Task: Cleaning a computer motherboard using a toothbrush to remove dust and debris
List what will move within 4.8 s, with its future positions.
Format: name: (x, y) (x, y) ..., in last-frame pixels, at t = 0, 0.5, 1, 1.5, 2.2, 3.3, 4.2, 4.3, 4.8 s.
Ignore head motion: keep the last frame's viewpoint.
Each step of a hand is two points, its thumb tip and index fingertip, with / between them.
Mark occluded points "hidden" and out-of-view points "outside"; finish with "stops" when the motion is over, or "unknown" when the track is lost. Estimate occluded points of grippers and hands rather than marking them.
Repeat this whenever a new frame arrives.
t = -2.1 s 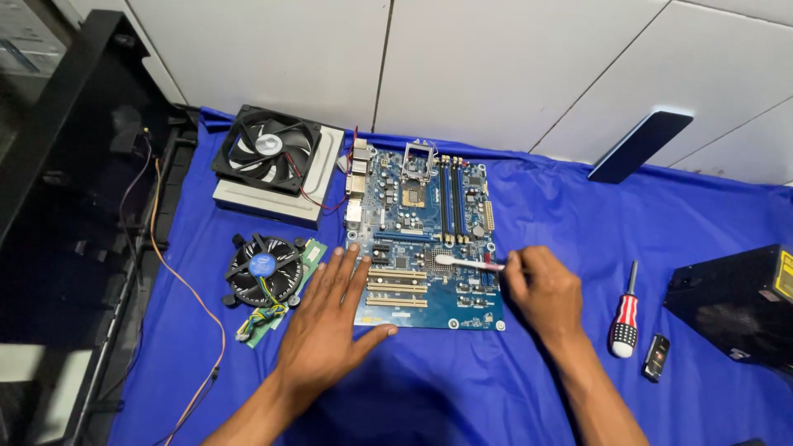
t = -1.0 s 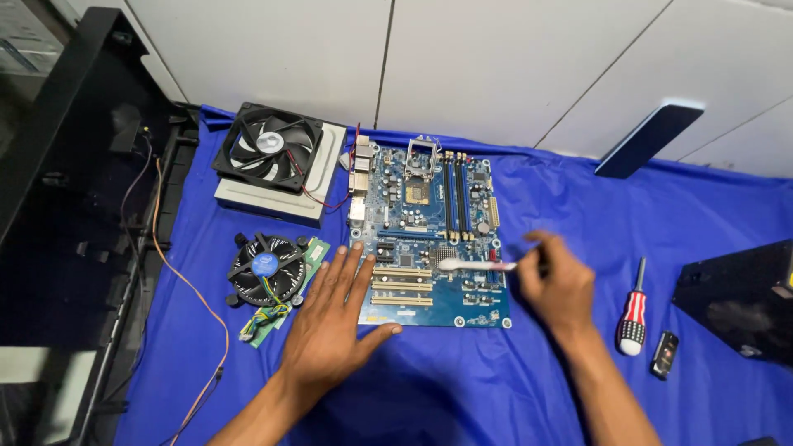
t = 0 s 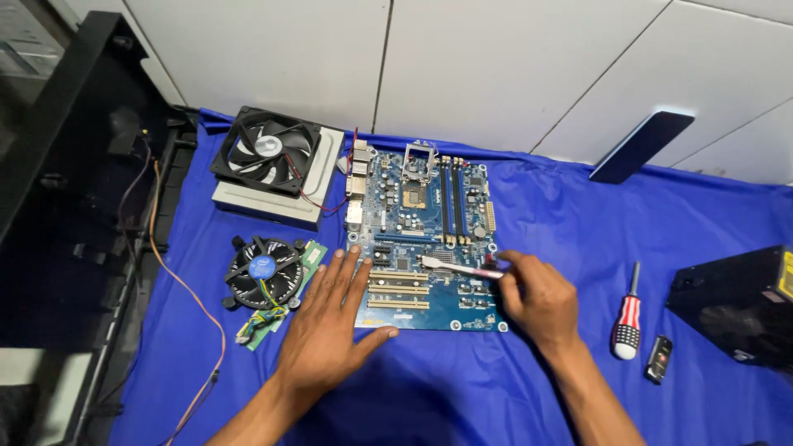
white and pink toothbrush: (471, 270) (478, 267) (498, 259) (492, 260) (486, 265) (494, 257) (480, 269) (490, 268) (483, 276)
right hand: (511, 270)/(500, 255) (519, 266)/(508, 258) (540, 255)/(527, 243) (534, 257)/(519, 240) (526, 260)/(523, 225) (523, 246)/(527, 256) (510, 257)/(522, 269) (516, 256)/(525, 264) (519, 259)/(526, 276)

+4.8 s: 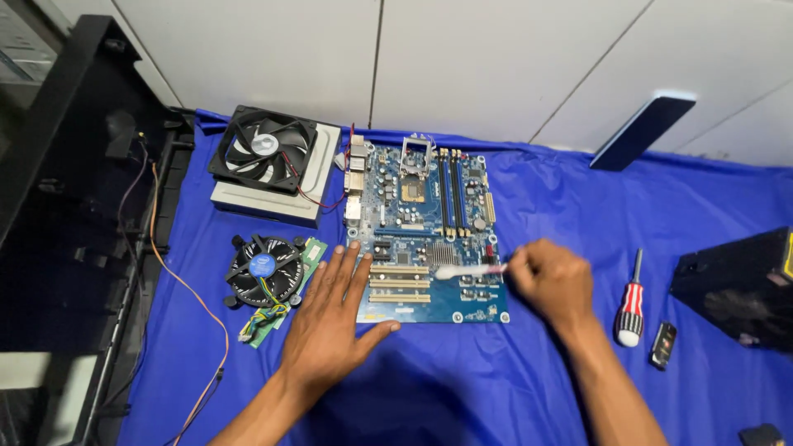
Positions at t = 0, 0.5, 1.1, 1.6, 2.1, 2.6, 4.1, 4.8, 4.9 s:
white and pink toothbrush: (484, 269) (485, 260) (496, 251) (491, 251) (491, 259) (485, 262) (487, 255) stops
right hand: (520, 251)/(528, 267) (523, 242)/(531, 266) (534, 235)/(542, 259) (527, 235)/(536, 258) (527, 244)/(537, 267) (519, 250)/(528, 270) (523, 241)/(534, 265) stops

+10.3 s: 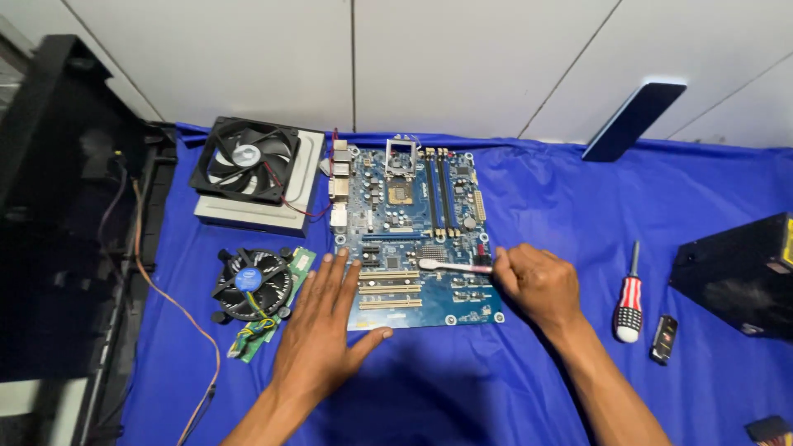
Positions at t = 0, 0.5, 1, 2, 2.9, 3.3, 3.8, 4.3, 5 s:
white and pink toothbrush: (470, 268) (452, 263) (433, 263) (445, 284) (483, 259) (464, 265) (462, 258) (476, 251) (510, 231)
right hand: (500, 251)/(515, 274) (482, 256)/(497, 275) (463, 251)/(483, 280) (468, 263)/(488, 290) (496, 240)/(520, 253) (485, 252)/(514, 277) (486, 250)/(510, 273) (507, 237)/(523, 260) (544, 239)/(530, 250)

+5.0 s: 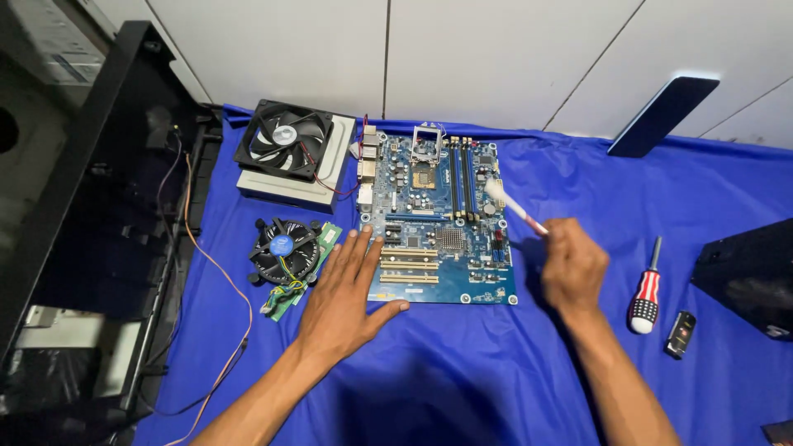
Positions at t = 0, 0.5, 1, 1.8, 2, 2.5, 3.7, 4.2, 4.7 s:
white and pink toothbrush: (527, 217) (427, 274) (477, 150) (394, 186) (402, 192) (400, 176) (439, 229) (444, 203) (438, 183)
left hand: (410, 306)/(380, 239) (461, 301)/(458, 261) (451, 176)/(463, 161) (390, 194)/(382, 191) (401, 198)/(395, 196) (398, 182)/(394, 180) (432, 234)/(424, 231) (432, 210)/(429, 213) (434, 185)/(426, 188)
right hand: (560, 225)/(545, 237) (462, 290)/(467, 284) (492, 303)/(581, 235) (529, 257)/(622, 200) (523, 246)/(610, 189) (511, 236)/(586, 176) (480, 246)/(496, 197) stops

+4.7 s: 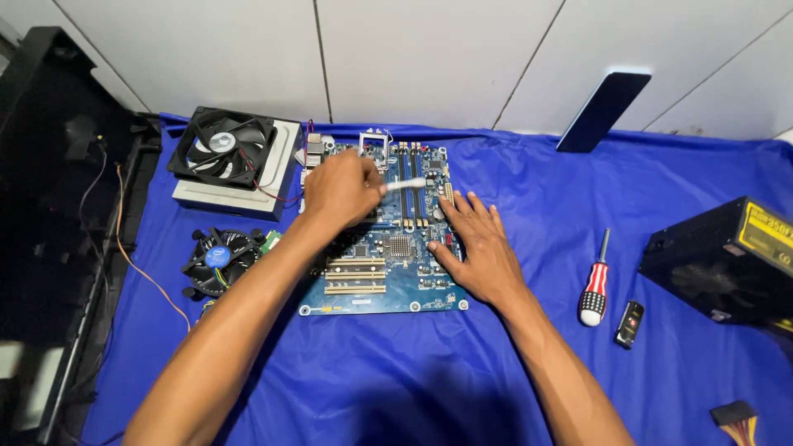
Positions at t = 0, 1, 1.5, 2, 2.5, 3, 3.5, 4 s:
white and pink toothbrush: (383, 187) (337, 192) (356, 188) (360, 267) (415, 191) (403, 197) (426, 241) (436, 244)
left hand: (379, 189)/(372, 192) (329, 193)/(327, 196) (347, 204)/(345, 180) (364, 280)/(355, 271) (310, 297)/(318, 275) (300, 294)/(306, 271) (305, 298)/(314, 281) (305, 298)/(314, 287)
right hand: (430, 245)/(440, 199) (431, 243)/(440, 200) (433, 237)/(443, 189) (368, 300)/(360, 258) (442, 207)/(428, 186) (424, 205)/(416, 189) (444, 232)/(453, 242) (457, 235)/(464, 246)

